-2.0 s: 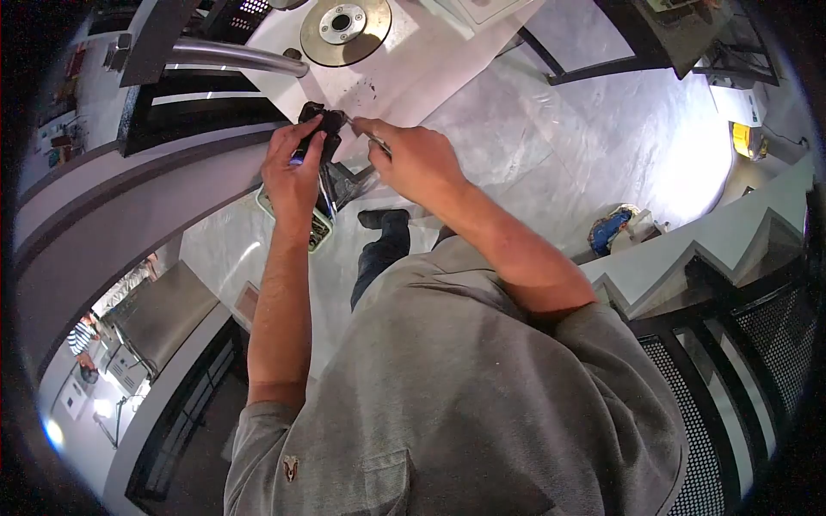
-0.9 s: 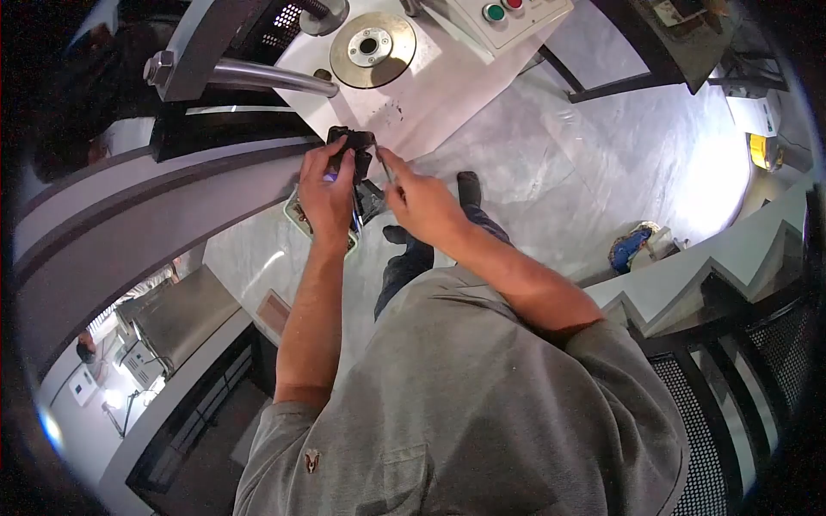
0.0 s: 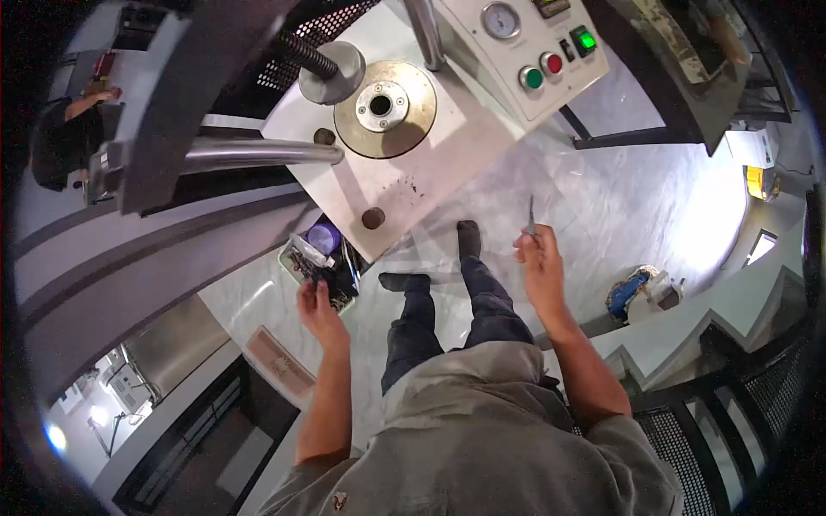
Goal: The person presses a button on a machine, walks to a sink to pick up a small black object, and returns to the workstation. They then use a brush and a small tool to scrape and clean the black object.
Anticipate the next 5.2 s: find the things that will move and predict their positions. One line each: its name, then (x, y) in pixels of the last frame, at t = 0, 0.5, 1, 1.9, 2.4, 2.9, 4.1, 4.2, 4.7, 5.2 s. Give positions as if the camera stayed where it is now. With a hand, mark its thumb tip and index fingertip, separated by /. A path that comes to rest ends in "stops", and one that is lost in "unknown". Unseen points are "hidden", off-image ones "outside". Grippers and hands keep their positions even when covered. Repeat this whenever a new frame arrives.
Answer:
black clamp-like object: (323, 277) (395, 350) (380, 373) (359, 407) (351, 424) (349, 422) (331, 298) (326, 289) (328, 240) (353, 223)
thin metal scraper tool: (532, 218) (577, 174) (584, 76) hidden hidden (343, 246) hidden hidden hidden hidden
white and blue toothbrush: (351, 267) (351, 267) (351, 267) (351, 267) (351, 267) (353, 254) (411, 97) (425, 66) (459, 255) (398, 246)
left hand: (321, 282)/(315, 277) (390, 343)/(393, 340) (391, 358)/(391, 350) (344, 400)/(356, 400) (348, 412)/(352, 419) (350, 418)/(347, 409) (346, 305)/(327, 280) (341, 293)/(324, 270) (338, 247)/(331, 228) (362, 233)/(358, 215)
right hand: (525, 236)/(525, 229) (559, 177)/(562, 180) (552, 58)/(578, 67) (398, 284)/(400, 291) (341, 267)/(353, 263) (344, 258)/(354, 255) (451, 78)/(461, 78) (464, 86)/(473, 85) (454, 249)/(455, 247) (407, 283)/(411, 280)

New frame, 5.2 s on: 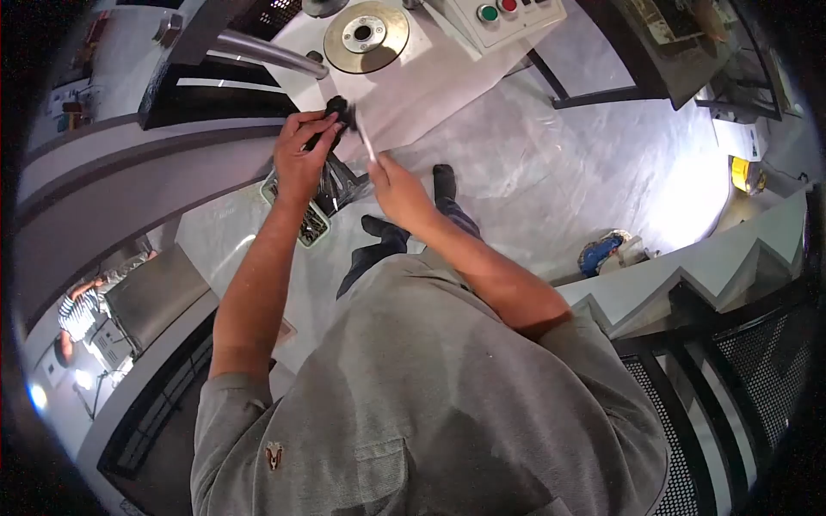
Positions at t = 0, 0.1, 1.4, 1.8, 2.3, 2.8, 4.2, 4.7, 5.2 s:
black clamp-like object: (330, 120) (327, 118) (328, 111) (327, 100) (337, 115) (340, 118) (304, 138) (318, 203) (306, 207)
white and blue toothbrush: (368, 146) (390, 187) (362, 157) (390, 147) (357, 129) (370, 162) (392, 163) (289, 226) (294, 236)
left hand: (337, 129)/(335, 114) (331, 123)/(326, 112) (334, 103)/(326, 104) (316, 100)/(317, 82) (338, 109)/(329, 101) (333, 124)/(331, 109) (285, 144)/(278, 130) (297, 209)/(301, 197) (276, 213)/(282, 198)
right hand: (372, 176)/(378, 180) (404, 200)/(409, 207) (369, 172)/(381, 174) (390, 157)/(402, 160) (360, 135)/(366, 145) (366, 177)/(370, 188) (397, 189)/(397, 192) (311, 246)/(314, 219) (315, 200)/(315, 179)

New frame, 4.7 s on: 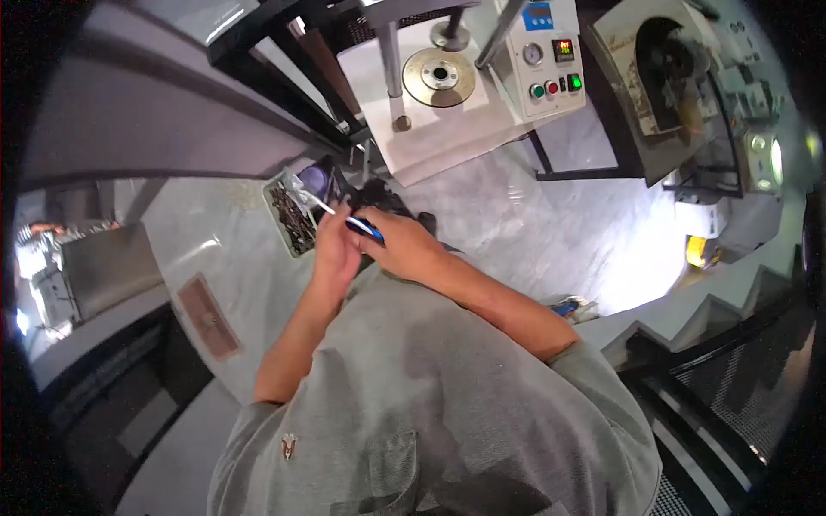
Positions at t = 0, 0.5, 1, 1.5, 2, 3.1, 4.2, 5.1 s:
black clamp-like object: (374, 201) (360, 202) (387, 155) (385, 145) (387, 132) (377, 140) (377, 148) (377, 140)
white and blue toothbrush: (338, 214) (324, 229) (317, 190) (340, 169) (366, 148) (351, 144) (350, 161) (341, 146)
left hand: (347, 202)/(352, 193) (325, 199)/(333, 188) (320, 173)/(328, 162) (380, 170)/(361, 150) (375, 148)/(364, 136) (368, 150)/(358, 143) (370, 165)/(359, 159) (361, 151)/(351, 146)
right hand: (363, 236)/(370, 213) (376, 196)/(377, 179) (409, 138)/(404, 122) (404, 129)/(401, 119) (411, 120)/(406, 105) (399, 133)/(385, 119) (398, 129)/(382, 120) (409, 130)/(385, 115)

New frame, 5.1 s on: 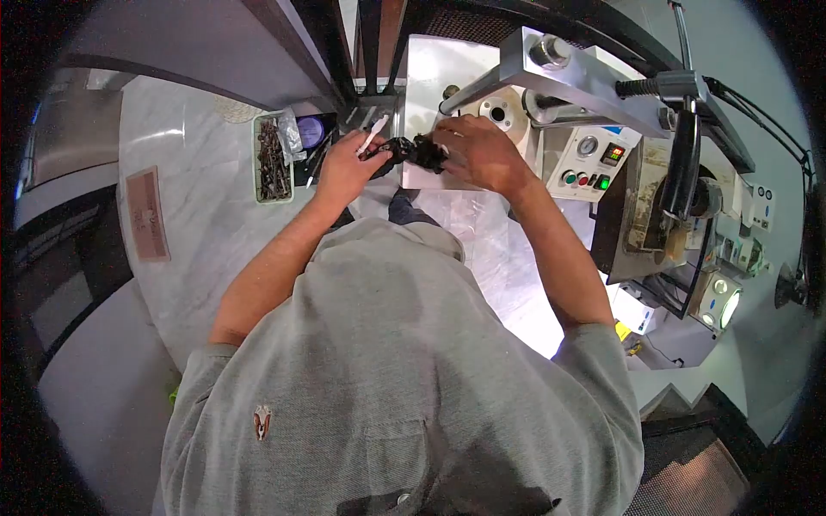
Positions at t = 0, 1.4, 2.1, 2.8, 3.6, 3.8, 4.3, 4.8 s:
black clamp-like object: (410, 152) (408, 155) (404, 155) (406, 145) (407, 140) (408, 139) (447, 139) (489, 119)
white and blue toothbrush: (370, 137) (370, 137) (382, 142) (371, 139) (374, 131) (376, 131) (415, 134) (469, 122)
left hand: (389, 153)/(379, 141) (386, 155)/(379, 139) (392, 161)/(388, 146) (384, 162)/(378, 141) (391, 153)/(384, 132) (392, 152)/(385, 131) (424, 159)/(419, 139) (470, 143)/(465, 122)
right hand: (447, 161)/(432, 133) (434, 171)/(430, 141) (421, 168)/(427, 152) (427, 155)/(428, 132) (426, 152)/(427, 128) (427, 152)/(430, 130) (465, 148)/(476, 126) (496, 121)/(514, 98)

